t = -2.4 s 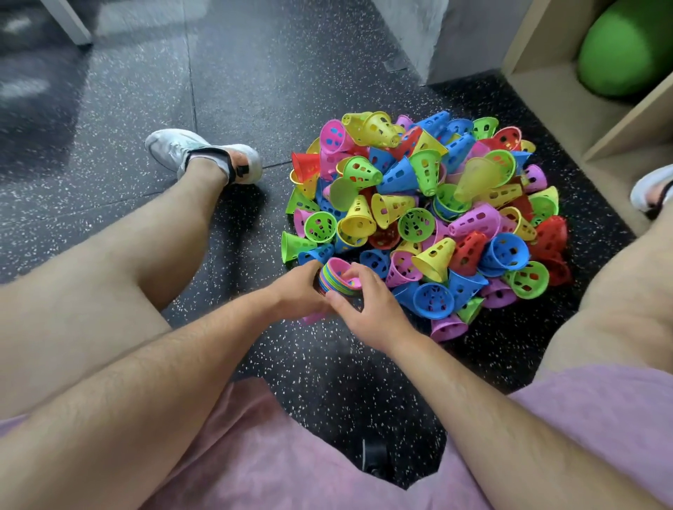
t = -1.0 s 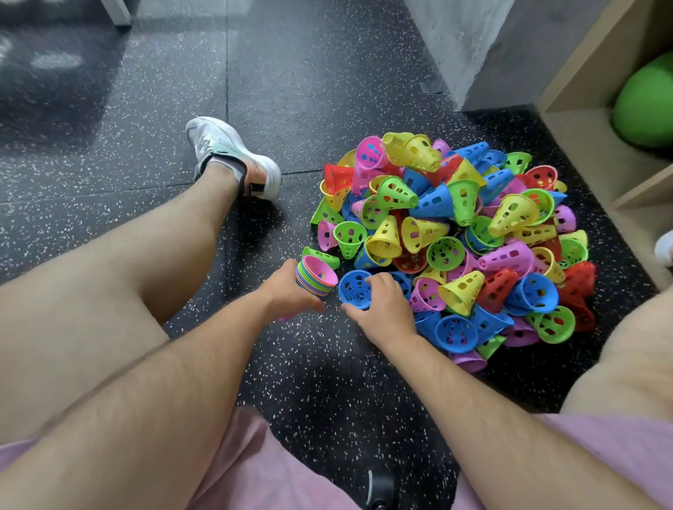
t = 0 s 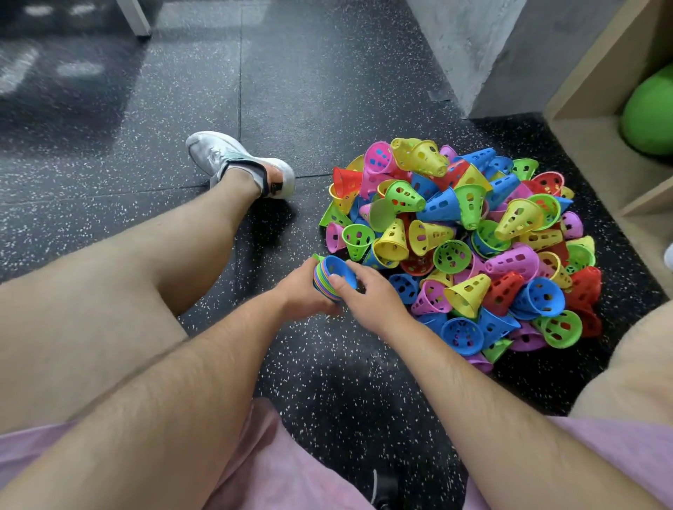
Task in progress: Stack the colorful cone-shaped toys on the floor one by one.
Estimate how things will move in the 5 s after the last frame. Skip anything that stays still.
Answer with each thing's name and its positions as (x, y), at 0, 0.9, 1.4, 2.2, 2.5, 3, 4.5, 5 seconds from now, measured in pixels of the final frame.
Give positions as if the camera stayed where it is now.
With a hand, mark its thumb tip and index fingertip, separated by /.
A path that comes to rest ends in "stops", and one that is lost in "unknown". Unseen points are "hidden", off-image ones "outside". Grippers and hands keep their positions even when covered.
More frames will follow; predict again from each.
stack of multicolored cones: (329, 281) (300, 274) (313, 284) (354, 276) (378, 247) (340, 230) (327, 255) (309, 259)
blue perforated cone: (339, 273) (304, 266) (317, 277) hidden hidden hidden hidden hidden
green perforated cone: (319, 259) (318, 257) (352, 247) (364, 266) (389, 236) (350, 221) hidden hidden
green perforated cone: (357, 241) (357, 241) (357, 241) (357, 241) (357, 241) (366, 237) (342, 238) (313, 256)
left hand: (338, 311)/(332, 286) (315, 296)/(295, 291) (324, 310)/(308, 301) (358, 307)/(348, 307) (382, 278)/(376, 269) (339, 258)/(339, 233) (337, 274)/(330, 254) (323, 275)/(312, 256)
right hand: (333, 277)/(342, 264) (338, 265)/(317, 258) (359, 264)/(361, 260) (376, 289)/(376, 295) (409, 268)/(394, 254) (387, 243)/(379, 244) (357, 234)/(351, 225) (347, 247)/(337, 232)

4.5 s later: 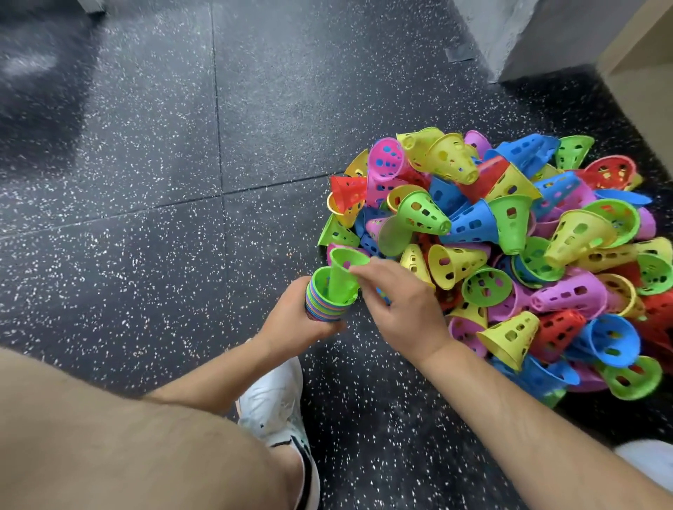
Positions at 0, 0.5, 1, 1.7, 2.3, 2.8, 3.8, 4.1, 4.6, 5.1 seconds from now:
stack of multicolored cones: (327, 300) (305, 304) (303, 299) (305, 290) (295, 273) (296, 274) (306, 256) (309, 244) stops
green perforated cone: (345, 273) (313, 290) (311, 286) (303, 274) hidden hidden hidden hidden hidden hidden
pink perforated cone: (335, 250) (341, 260) (346, 259) (322, 266) (305, 264) (306, 265) hidden hidden hidden hidden
green perforated cone: (336, 233) (336, 233) (336, 233) (336, 233) (326, 234) (330, 244) (315, 241) (318, 234) stops
red perforated cone: (348, 191) (348, 191) (348, 191) (348, 191) (348, 191) (348, 191) (348, 191) (344, 186) (340, 198) (336, 198)
left hand: (342, 325)/(331, 297) (324, 324)/(309, 298) (323, 321)/(303, 289) (323, 309)/(309, 285) (314, 295)/(296, 272) (312, 294)/(294, 267) (324, 279)/(308, 252) (324, 267)/(306, 242) (324, 269)/(307, 242) (325, 266)/(306, 235)
right hand: (362, 280)/(355, 267) (353, 283)/(339, 261) (362, 272)/(355, 262) (342, 289)/(328, 269) (346, 250)/(321, 222) (346, 247)/(330, 234) (308, 256)/(312, 235) (332, 206)/(333, 191) (328, 207)/(344, 184) (319, 203)/(347, 170)

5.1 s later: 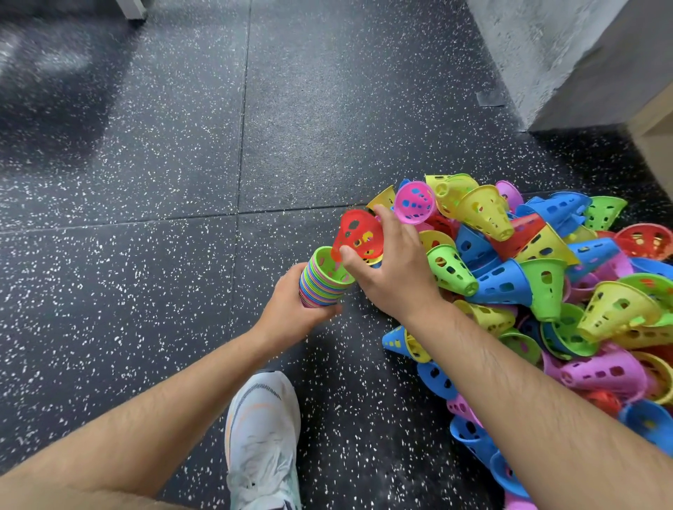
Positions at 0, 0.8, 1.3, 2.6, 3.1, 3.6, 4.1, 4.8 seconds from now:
stack of multicolored cones: (323, 281) (310, 300) (319, 312) (347, 316) (343, 322) (349, 330) (360, 324) (380, 321)
red perforated cone: (357, 237) (319, 287) (333, 300) hidden hidden hidden hidden hidden
yellow perforated cone: hidden (365, 248) (343, 256) (356, 300) (354, 308) (361, 315) hidden hidden
nested pink and green cones: hidden hidden hidden (408, 277) (398, 293) (396, 296) (381, 315) (398, 308)
green perforated cone: (451, 270) (451, 270) (451, 270) (451, 270) (451, 270) (451, 270) (451, 270) (430, 273)
left hand: (339, 309)/(322, 272) (321, 331)/(307, 299) (332, 338)/(316, 301) (360, 352)/(349, 308) (354, 359)/(341, 319) (361, 367)/(346, 324) (370, 363)/(360, 323) (386, 361)/(378, 320)
right hand: (344, 246)/(375, 212) (355, 279)/(365, 275) (363, 267)/(358, 246) (382, 294)/(388, 285) (415, 304)/(407, 286) (415, 308)/(411, 290) (400, 336)/(384, 322) (421, 281)/(441, 251)

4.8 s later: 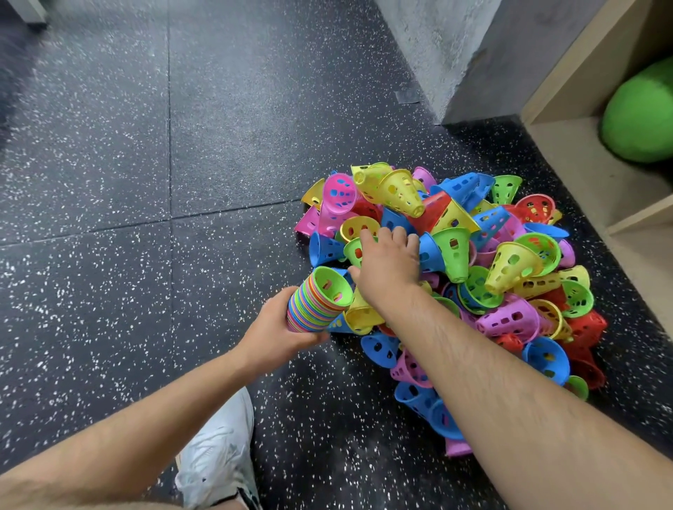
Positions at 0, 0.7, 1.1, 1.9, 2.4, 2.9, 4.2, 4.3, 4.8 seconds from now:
stack of multicolored cones: (317, 302) (318, 326) (316, 372) (303, 361) (302, 360) (298, 365) (299, 359) stops
nested pink and green cones: (331, 287) (332, 311) hidden hidden hidden hidden hidden hidden hidden
green perforated cone: (356, 251) (383, 284) (341, 359) (314, 347) (314, 346) (309, 351) hidden hidden hidden
nested blue and yellow cones: (342, 323) (342, 323) (342, 323) (342, 323) (334, 328) (327, 319) (310, 342) stops
yellow perforated cone: (363, 313) (363, 313) (363, 313) (363, 313) (363, 313) (363, 313) (357, 317) (356, 316) (334, 301)
left hand: (325, 337)/(316, 301) (328, 364)/(317, 320) (331, 405)/(324, 357) (315, 396)/(303, 355) (315, 396)/(301, 355) (306, 403)/(296, 363) (310, 395)/(297, 359) stops
right hand: (352, 261)/(367, 231) (391, 285)/(403, 290) (336, 377)/(344, 370) (350, 341)/(353, 332) (342, 341)/(351, 346) (352, 330)/(348, 338) (337, 322)/(351, 326) (337, 320)/(350, 327) (347, 312)/(351, 316)

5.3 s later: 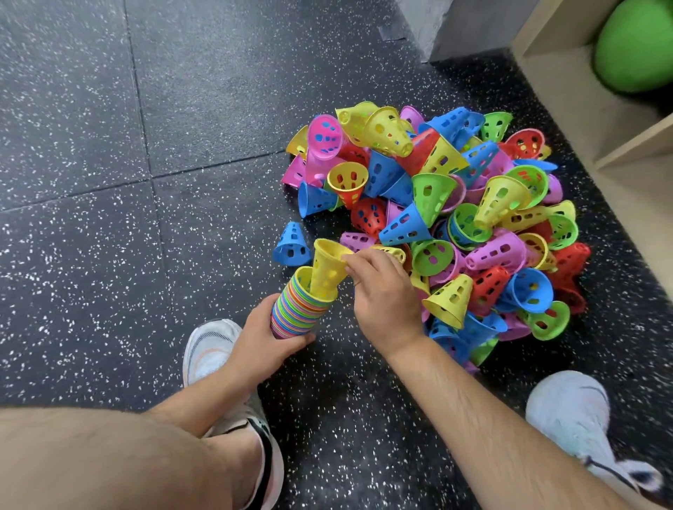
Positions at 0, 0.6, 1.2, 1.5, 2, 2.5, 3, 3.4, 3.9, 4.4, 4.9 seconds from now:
stack of multicolored cones: (301, 305) (271, 289) (252, 282) (262, 274) (288, 277) (282, 275) (283, 270) (284, 270) (286, 273) (285, 270) (283, 267)
yellow perforated cone: (328, 267) (276, 264) (257, 259) (272, 253) (295, 255) hidden hidden hidden hidden hidden hidden
blue perforated cone: (291, 246) (291, 246) (255, 228) (313, 194) (320, 239) (294, 248) (292, 247) (293, 247) (288, 246) hidden hidden
nested red and yellow cones: (348, 182) (348, 182) (348, 182) (348, 182) (348, 182) (348, 182) (342, 178) (329, 210) (306, 231) (300, 246) (296, 243)
left hand: (314, 337)/(299, 301) (296, 319)/(274, 296) (276, 306)/(249, 281) (281, 303)/(262, 275) (307, 302)/(297, 269) (303, 302)/(289, 270) (299, 302)/(283, 272) stops
right hand: (355, 270)/(349, 259) (321, 256)/(309, 241) (281, 240)/(268, 225) (293, 211)/(323, 200) (303, 250)/(336, 217) (283, 263)/(313, 232) (352, 199)/(348, 180) (344, 201)/(345, 199) (328, 227)/(324, 216) (334, 233)/(318, 217) (328, 210)/(317, 200)

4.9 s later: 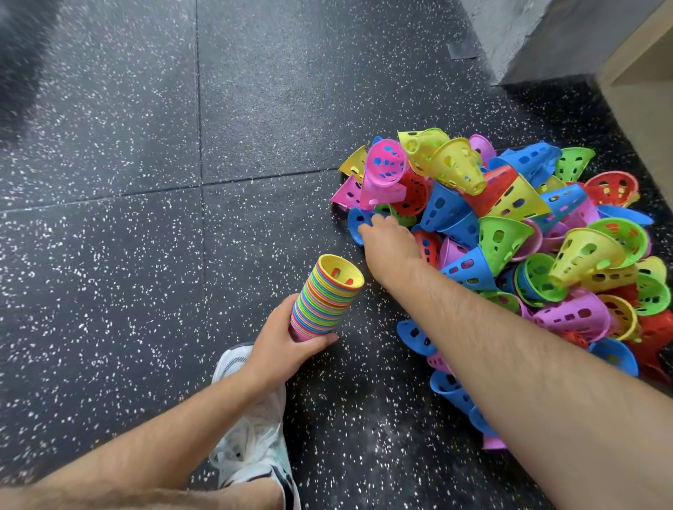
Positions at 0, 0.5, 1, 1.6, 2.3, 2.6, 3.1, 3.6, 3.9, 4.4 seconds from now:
stack of multicolored cones: (325, 300) (325, 300) (331, 311) (324, 305) (316, 306) (315, 306) (316, 307) (310, 296) (298, 267) (287, 252)
nested red and yellow cones: (341, 273) (342, 273) (345, 291) hidden hidden hidden hidden hidden hidden hidden
blue perforated cone: (361, 225) (380, 227) (357, 275) (340, 278) (337, 284) (336, 283) (337, 283) hidden hidden hidden
pink perforated cone: (381, 192) (381, 192) (381, 192) (381, 192) (368, 321) (363, 338) (388, 266) (330, 271) (314, 243) (296, 228)
pink perforated cone: (348, 193) (348, 193) (348, 193) (348, 193) (348, 193) (348, 193) (348, 193) (348, 193) (348, 193) (326, 206)
left hand: (337, 336)/(321, 301) (335, 339)/(321, 305) (342, 346)/(330, 310) (336, 346)/(321, 307) (324, 345)/(308, 307) (323, 344)/(309, 308) (322, 345)/(308, 308) (322, 333)/(310, 297) (306, 306)/(288, 268) (295, 289)/(274, 257)
right hand: (379, 241)/(368, 229) (383, 236)/(390, 231) (379, 287)/(377, 281) (394, 291)/(388, 273) (385, 337)/(370, 297) (375, 328)/(368, 309) (413, 257)/(401, 231) (317, 270)/(332, 243) (343, 227)/(336, 217) (355, 241)/(344, 224)

